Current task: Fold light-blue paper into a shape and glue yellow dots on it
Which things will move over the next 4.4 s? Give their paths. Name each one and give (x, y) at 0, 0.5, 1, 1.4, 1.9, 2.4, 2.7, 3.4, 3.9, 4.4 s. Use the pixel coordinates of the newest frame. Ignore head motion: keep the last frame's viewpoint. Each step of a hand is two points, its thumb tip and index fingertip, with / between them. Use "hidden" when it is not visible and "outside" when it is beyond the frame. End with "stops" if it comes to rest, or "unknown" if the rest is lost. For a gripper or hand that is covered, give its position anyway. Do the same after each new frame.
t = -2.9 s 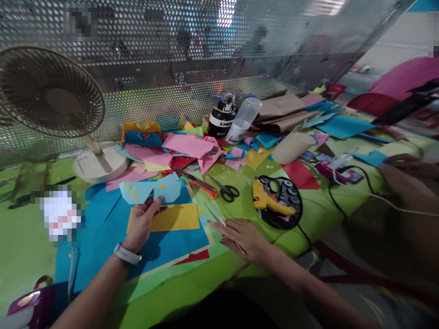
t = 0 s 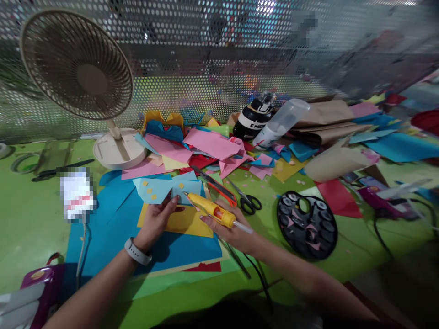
yellow hot glue gun: (212, 210) (212, 210) (212, 211) (252, 210) (303, 215) (314, 220) stops
metal tweezers: (232, 253) (232, 253) (232, 253) (232, 253) (232, 253) (232, 253) (232, 246) (273, 245) (276, 213) (272, 218)
right hand: (204, 219)/(212, 223) (205, 221)/(215, 222) (204, 222)/(216, 222) (238, 218)/(248, 215) (305, 223)/(307, 212) (242, 259)/(233, 248) (239, 262)/(221, 247) (253, 249)/(248, 247) (261, 208)/(254, 210) (257, 214)/(252, 215)

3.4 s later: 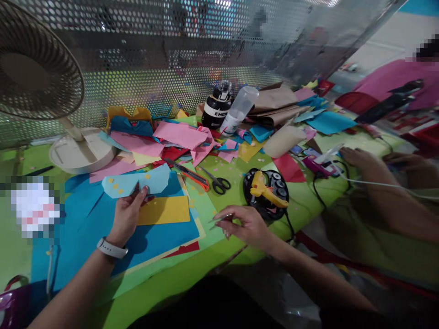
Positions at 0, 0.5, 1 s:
metal tweezers: (229, 217) (234, 190) (232, 195)
right hand: (218, 225)/(216, 224) (225, 189)/(222, 192) (223, 195)/(220, 197)

